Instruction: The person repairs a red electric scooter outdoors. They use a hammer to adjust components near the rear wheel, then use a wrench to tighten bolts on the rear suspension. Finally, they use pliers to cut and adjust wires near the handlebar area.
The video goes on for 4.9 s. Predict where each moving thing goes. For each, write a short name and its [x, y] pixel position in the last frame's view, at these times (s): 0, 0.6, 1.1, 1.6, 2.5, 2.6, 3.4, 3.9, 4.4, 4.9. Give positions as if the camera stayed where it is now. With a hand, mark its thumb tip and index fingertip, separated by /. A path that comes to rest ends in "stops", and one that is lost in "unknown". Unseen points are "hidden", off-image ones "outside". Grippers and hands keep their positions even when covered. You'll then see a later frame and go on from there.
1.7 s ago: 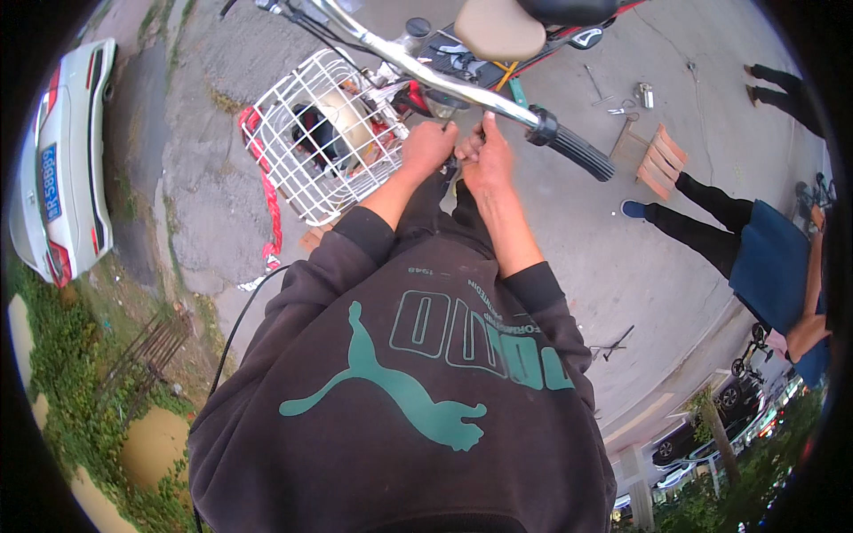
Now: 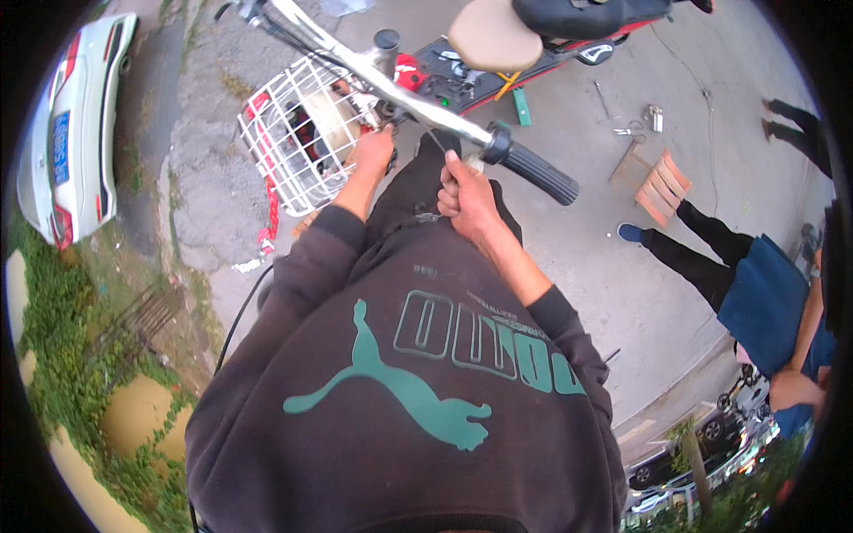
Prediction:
black brake lever assembly: [449, 187] [421, 186] [436, 208] [426, 200] [421, 187] [421, 188] [411, 169] [405, 157] [416, 150] [420, 150]
small broken brake lever piece: hidden [493, 178] [470, 229] [457, 218] [465, 225] [465, 224] [479, 218] [481, 216] [482, 216] [490, 219]
black brake cable: hidden [476, 154] [461, 170] [452, 167] [447, 167] [447, 166] [462, 164] [463, 163] [460, 156] [450, 145]
thin black electrical wire: [435, 140] [423, 143] hidden hidden [429, 146] [428, 146] [423, 133] [452, 153] hidden hidden
left hand: [424, 129]/[423, 138] [415, 159]/[434, 169] [450, 195]/[456, 188] [459, 201]/[448, 202] [446, 201]/[453, 188] [445, 202]/[453, 188] [422, 178]/[440, 160] [450, 201]/[476, 197] [468, 201]/[472, 195] [474, 200]/[476, 193]
right hand: [461, 141]/[460, 161] [476, 186]/[480, 183] [460, 228]/[458, 214] [456, 221]/[471, 201] [455, 227]/[472, 211] [456, 227]/[473, 211] [475, 222]/[487, 205] [478, 221]/[488, 206] [481, 221]/[491, 203] [486, 219]/[502, 203]

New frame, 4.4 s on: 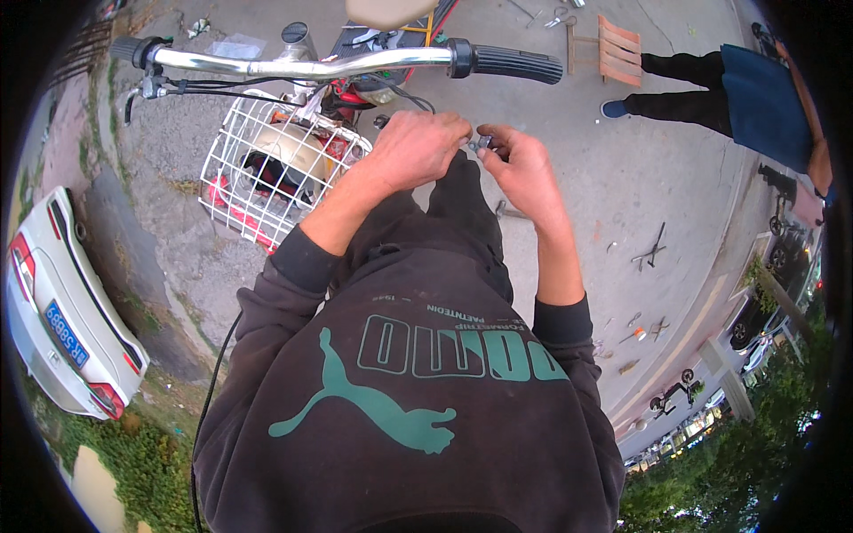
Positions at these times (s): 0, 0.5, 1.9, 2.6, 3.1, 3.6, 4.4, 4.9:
black brake lever assembly: [382, 123] [386, 121] hidden hidden [360, 174] [400, 158] [439, 146] [440, 153]
small broken brake lever piece: [484, 143] [492, 141] [484, 147] [524, 195] [493, 193] stops
black brake cable: [426, 104] [411, 101] [458, 135] [410, 117] [377, 107] [396, 99] [418, 96] [409, 96]
left hand: [460, 140]/[461, 133] [465, 136]/[463, 131] [462, 142]/[463, 135] [436, 148]/[448, 117] [331, 127]/[356, 117] [353, 119]/[387, 107] [425, 119]/[433, 122] [420, 124]/[429, 127]
right hand: [484, 152]/[483, 132] [487, 148]/[492, 125] [480, 149]/[476, 156] [522, 198]/[540, 190] [424, 179]/[425, 167] [399, 182]/[407, 146] [209, 422]/[247, 407] [366, 240]/[384, 252]

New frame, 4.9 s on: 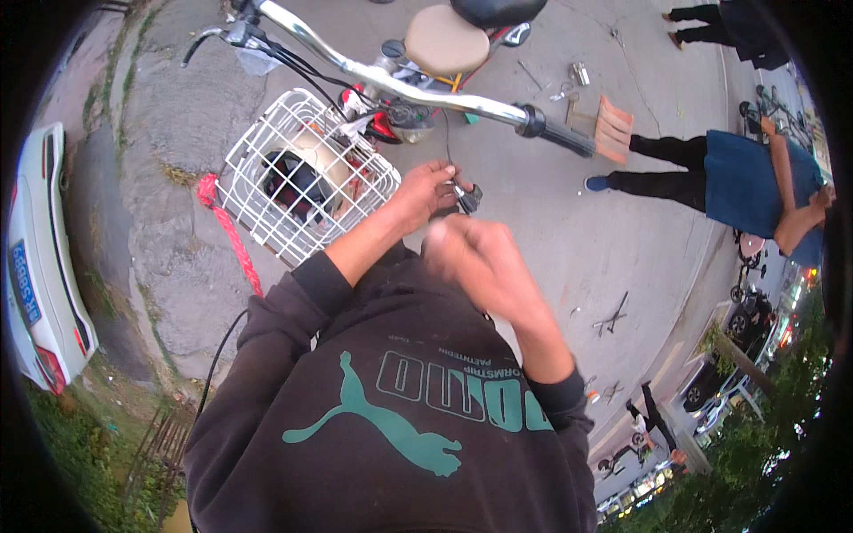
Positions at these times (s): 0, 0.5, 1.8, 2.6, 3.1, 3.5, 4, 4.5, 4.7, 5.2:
black brake lever assembly: [465, 197] [472, 173] [475, 129] [418, 143] [481, 186] [469, 193] [446, 201] [445, 198] [453, 204] [448, 175]
black brake cable: [448, 140] [453, 139] hidden hidden hidden [431, 192] hidden hidden hidden hidden
left hand: [453, 168]/[460, 172] [459, 162]/[462, 165] [442, 99]/[433, 110] [413, 192]/[413, 183] [427, 344]/[443, 312] outside outside [571, 429]/[572, 414] [464, 236]/[467, 194] [442, 192]/[446, 151]
right hand: [437, 250]/[436, 269] [477, 170]/[467, 171] [475, 99]/[469, 104] [420, 140]/[411, 146] [470, 192]/[474, 182] [461, 197]/[462, 189] [444, 210]/[445, 199] [437, 200]/[430, 199] [449, 198]/[439, 201] [481, 177]/[471, 182]

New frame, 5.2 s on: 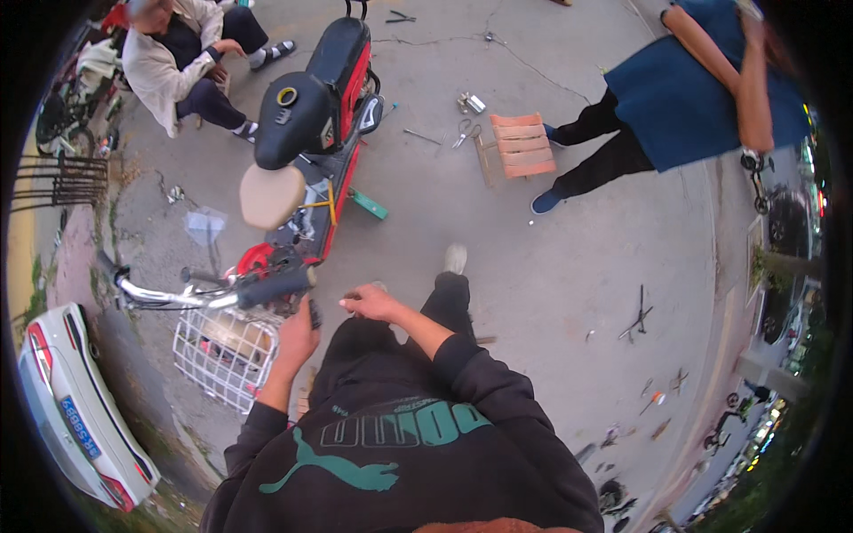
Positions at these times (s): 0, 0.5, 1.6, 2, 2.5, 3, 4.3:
black brake lever assembly: [313, 313] [265, 344] [239, 322] [248, 290] [309, 291] [320, 284] [304, 289]
metal scissors: [462, 135] [462, 135] [455, 164] [442, 187] [417, 192] [322, 241] [339, 273]
left hand: [315, 328]/[303, 295] [264, 335]/[246, 326] [242, 317]/[234, 321] [250, 281]/[248, 290] [306, 306]/[301, 308] [306, 296]/[302, 297] [228, 257]/[227, 243]
right hand: [343, 300]/[346, 304] [461, 213]/[467, 211] [467, 166]/[464, 158] [448, 198]/[445, 187] [418, 199]/[409, 183] [320, 265]/[308, 250] [311, 298]/[320, 276]

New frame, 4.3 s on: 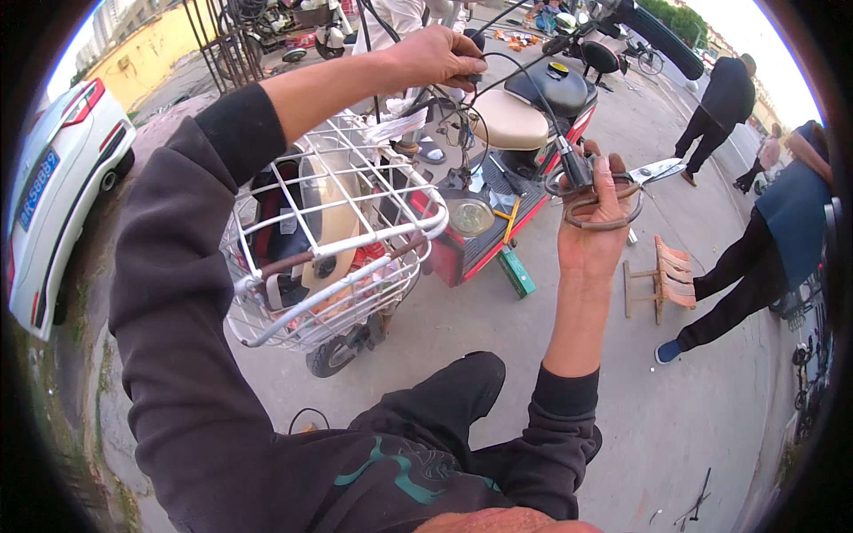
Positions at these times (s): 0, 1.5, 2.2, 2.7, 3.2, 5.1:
black brake lever assembly: [574, 167] [534, 75] [521, 86] [514, 80] [551, 126] [576, 303]
metal scissors: [621, 187] [577, 109] [583, 138] [564, 104] [584, 167] [584, 329]
thin black electrical wire: [513, 63] [499, 112] [504, 122] [487, 112] [516, 100] [528, 244]
left hand: [485, 65]/[482, 66] [505, 67]/[510, 36] [502, 78]/[501, 68] [505, 74]/[503, 63] [508, 89]/[519, 87] [494, 199]/[496, 195]
right hand: [606, 161]/[616, 156] [548, 90]/[572, 86] [566, 106]/[565, 108] [536, 84]/[544, 85] [570, 138]/[581, 140] [594, 314]/[578, 305]

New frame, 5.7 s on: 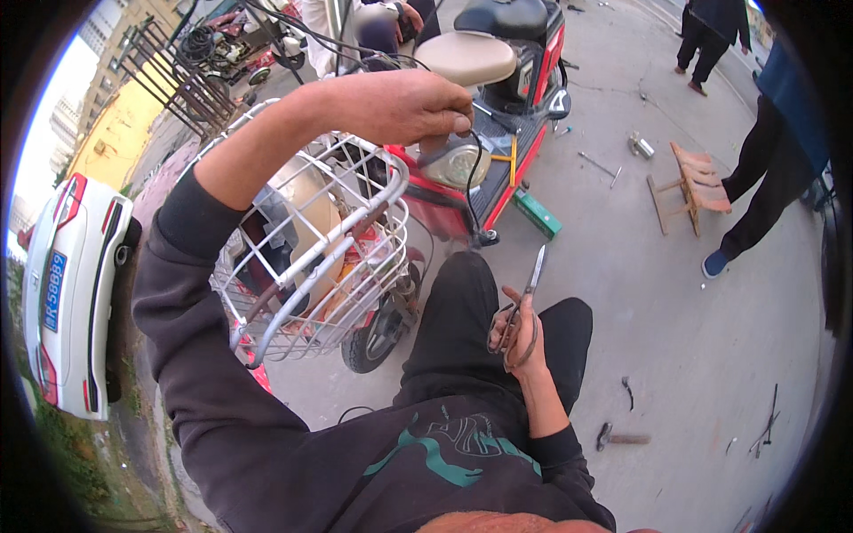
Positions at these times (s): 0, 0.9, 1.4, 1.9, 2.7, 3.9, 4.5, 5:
black brake lever assembly: [485, 237] [515, 256] [555, 213] [550, 241] hidden hidden hidden hidden
metal scissors: [522, 306] [455, 258] [494, 205] [517, 240] [531, 175] [534, 134] stops
thin black electrical wire: [477, 153] [483, 131] [468, 168] [496, 180] [542, 112] [542, 85] [537, 69] [540, 72]
left hand: [466, 126]/[448, 131] [466, 126]/[462, 129] [437, 159]/[438, 155] [468, 170]/[472, 161] [499, 120]/[511, 119] [512, 95]/[516, 94] [504, 88]/[510, 84] [509, 89]/[513, 88]
right hand: [526, 295]/[501, 293] [446, 255]/[428, 234] [485, 207]/[458, 185] [498, 239]/[489, 226] [508, 180]/[538, 149] [510, 147]/[540, 122] [497, 141]/[528, 117] [507, 146]/[535, 127]

